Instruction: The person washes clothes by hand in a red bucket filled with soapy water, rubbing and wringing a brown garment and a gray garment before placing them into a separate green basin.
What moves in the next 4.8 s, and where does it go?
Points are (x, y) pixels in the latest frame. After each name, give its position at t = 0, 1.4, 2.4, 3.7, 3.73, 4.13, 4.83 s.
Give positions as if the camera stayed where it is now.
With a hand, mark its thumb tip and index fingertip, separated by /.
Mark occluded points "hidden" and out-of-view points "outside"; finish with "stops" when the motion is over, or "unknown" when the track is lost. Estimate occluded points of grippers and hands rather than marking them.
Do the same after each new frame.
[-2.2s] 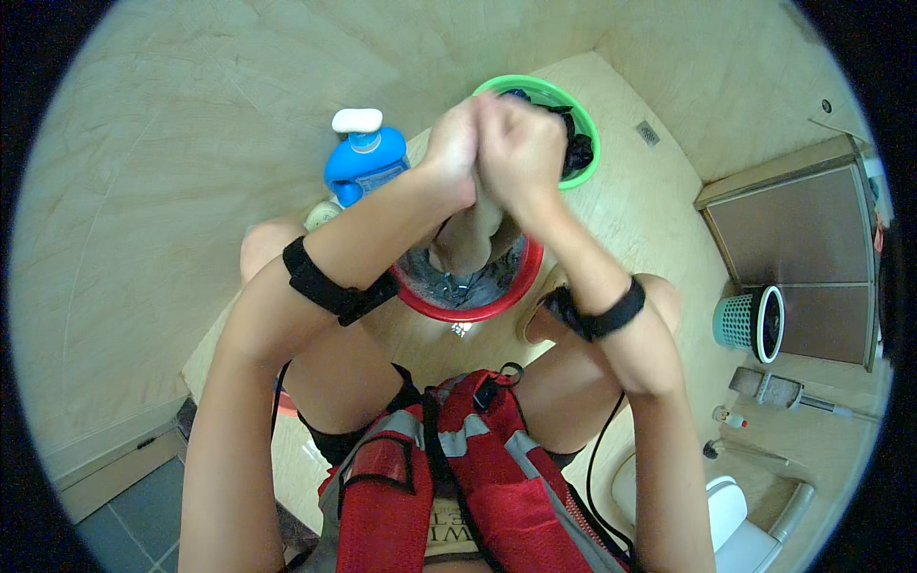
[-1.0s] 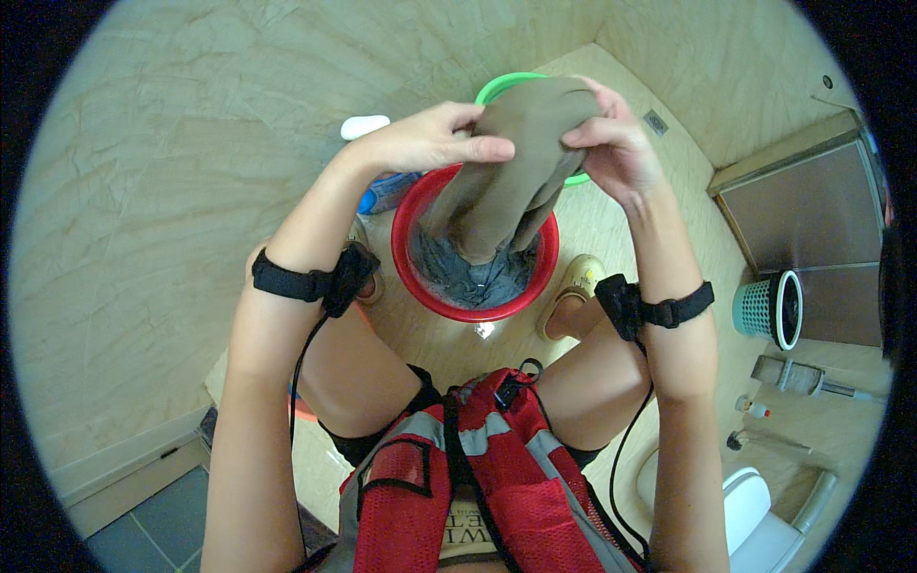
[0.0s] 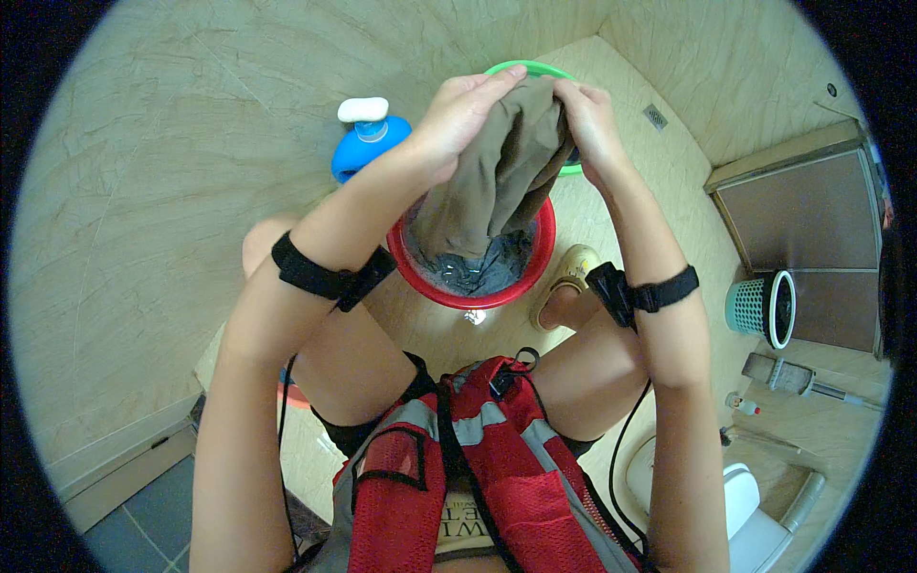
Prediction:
brown garment with white trim: (499, 165) (471, 226) (461, 198) (478, 189) (477, 188) (469, 199) (471, 207)
left hand: (518, 71)/(534, 89) (460, 258)/(467, 219) (457, 181)/(455, 195) (384, 176)/(389, 166) (389, 175)/(395, 168) (451, 140)/(471, 145) (453, 154)/(462, 164)
right hand: (549, 76)/(536, 94) (479, 253)/(484, 210) (480, 222)/(487, 201) (547, 151)/(554, 143) (549, 150)/(555, 142) (529, 179)/(539, 166) (524, 201)/(533, 195)

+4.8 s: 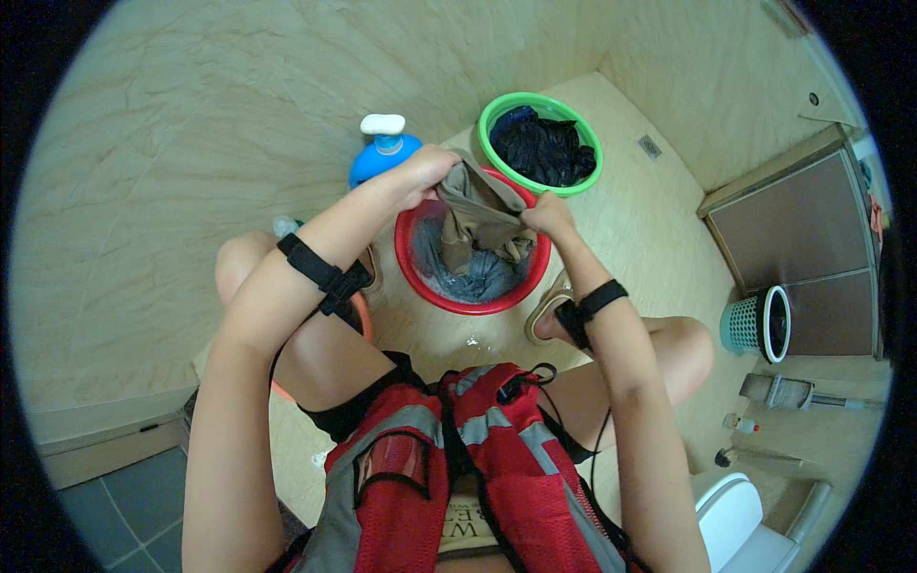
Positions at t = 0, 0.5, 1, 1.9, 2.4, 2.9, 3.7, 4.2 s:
brown garment with white trim: (477, 215) (490, 221) (489, 219) (470, 243) (472, 248) (488, 168) (487, 134) (485, 239)
left hand: (464, 163)/(471, 172) (489, 181)/(491, 192) (477, 172)/(481, 182) (472, 208)/(464, 203) (472, 211)/(464, 206) (399, 102)/(388, 100) (454, 9)/(463, 26) (462, 239)/(457, 222)
right hand: (526, 214)/(534, 210) (550, 226)/(560, 221) (549, 211)/(539, 210) (481, 197)/(476, 211) (500, 179)/(488, 199) (601, 82)/(603, 117) outside/(623, 6) (513, 241)/(512, 222)

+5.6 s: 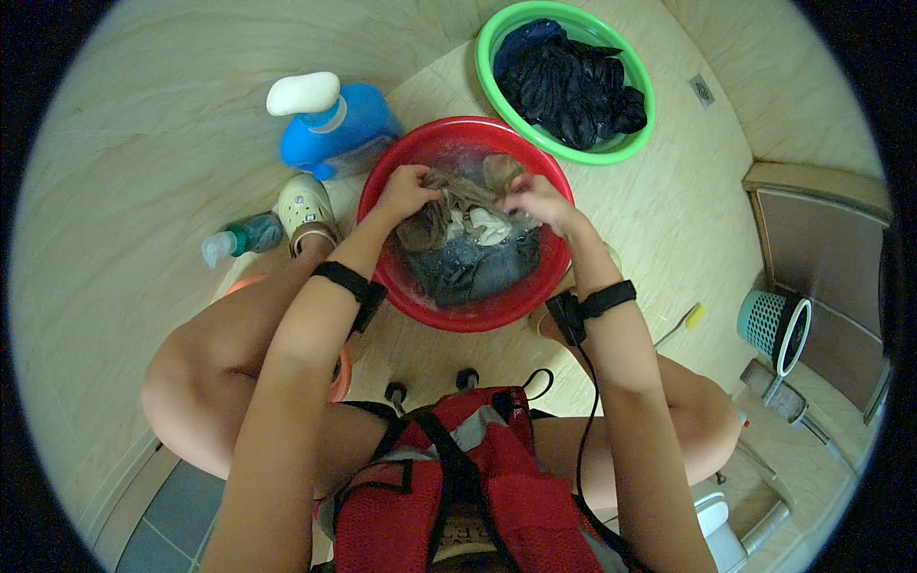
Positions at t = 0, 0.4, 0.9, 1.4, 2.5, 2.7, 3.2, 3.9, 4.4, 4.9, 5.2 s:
brown garment with white trim: (464, 205) (474, 184) (470, 191) (473, 198) (521, 299) (489, 230) (480, 196) (484, 190) (475, 187) (488, 177) (480, 189)
left hand: (441, 198)/(437, 182) (468, 234)/(457, 186) (459, 220)/(450, 202) (444, 166)/(441, 154) unknown
right hand: (498, 207)/(506, 191) (474, 230)/(498, 184) (469, 210)/(476, 201) (542, 181)/(545, 180) (869, 213)/(830, 125) (572, 185)/(561, 170) (486, 242)/(509, 185) (492, 212)/(494, 191) (492, 213)/(517, 174) (489, 223)/(491, 193) (504, 218)/(520, 206)

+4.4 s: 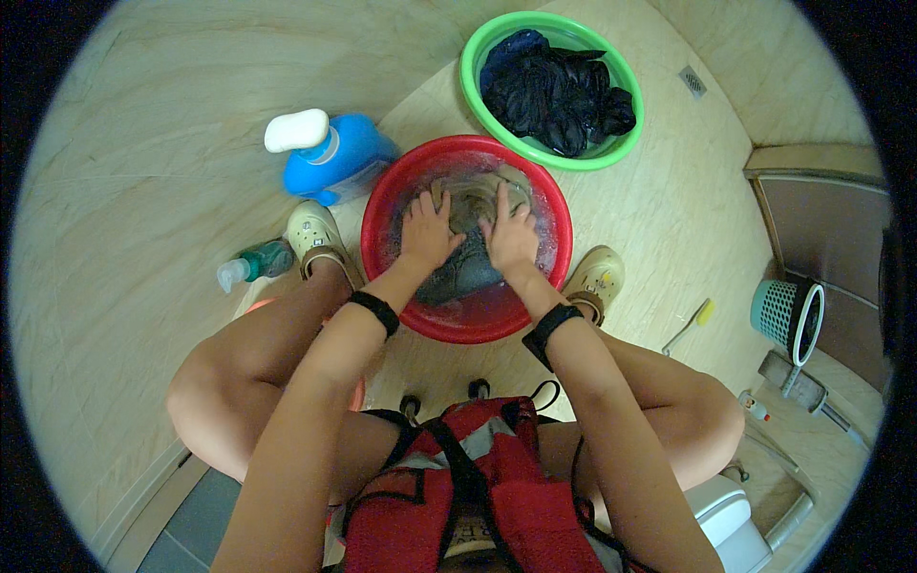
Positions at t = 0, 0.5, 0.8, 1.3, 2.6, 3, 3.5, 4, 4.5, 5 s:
brown garment with white trim: (470, 203) (484, 193) (476, 206) (519, 216) (466, 255) (471, 284) (494, 263) (463, 320) (478, 274) (469, 233)
left hand: (455, 235)/(444, 190) (456, 206)/(452, 194) (434, 215)/(431, 203) (429, 119)/(399, 148) (540, 234)/(516, 229) (525, 258)/(509, 248) (512, 243)/(495, 219) (537, 293)/(509, 288) (512, 243)/(506, 218) (566, 57)/(509, 127)
right hand: (488, 227)/(510, 188) (489, 237)/(490, 208) (500, 231)/(516, 218) (653, 135)/(627, 130) (547, 237)/(465, 165) (519, 203)/(527, 188) (533, 251)/(533, 220) (510, 248)/(491, 206) (526, 215)/(524, 196) (455, 314)/(443, 147)

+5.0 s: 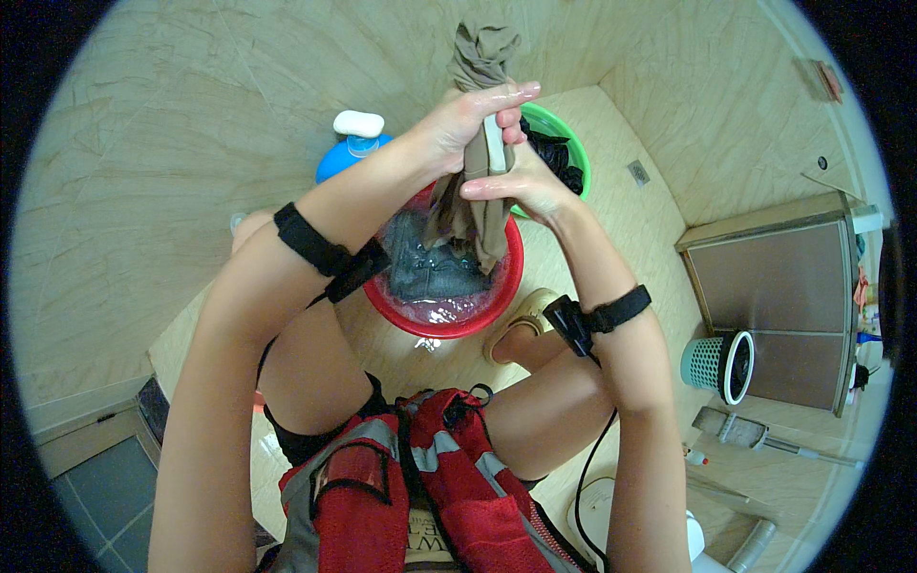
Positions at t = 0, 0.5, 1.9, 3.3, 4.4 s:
brown garment with white trim: (481, 155) (473, 179) (509, 176) (498, 143) (497, 163)
left hand: (533, 87)/(511, 108) (517, 115)/(503, 113) (530, 178)/(531, 175) (543, 194)/(542, 182) (546, 171)/(538, 176)
right hand: (467, 190)/(469, 132) (445, 163)/(463, 159) (494, 118)/(496, 130) (516, 121)/(511, 114) (520, 104)/(523, 97)

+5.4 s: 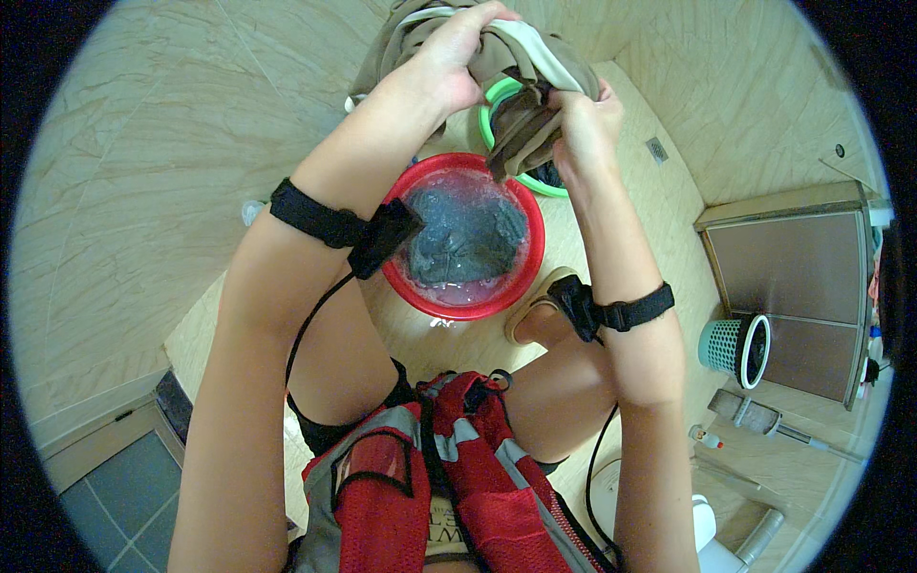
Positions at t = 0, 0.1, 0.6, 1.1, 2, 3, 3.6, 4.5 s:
brown garment with white trim: (494, 64) (499, 66) (505, 73) (458, 86) (481, 96) (498, 90) (496, 86) (494, 124)
left hand: (510, 11)/(527, 21) (519, 18)/(535, 30) (508, 23)/(527, 35) (520, 57)/(522, 72) (547, 98)/(522, 98) (522, 39)/(543, 55) (509, 20)/(536, 37) (532, 99)/(530, 104)
right hand: (549, 90)/(570, 67) (565, 77)/(588, 54) (558, 88)/(575, 55) (514, 132)/(550, 87) (488, 172)/(490, 137) (521, 132)/(529, 88) (602, 77)/(540, 61) (498, 167)/(501, 165)

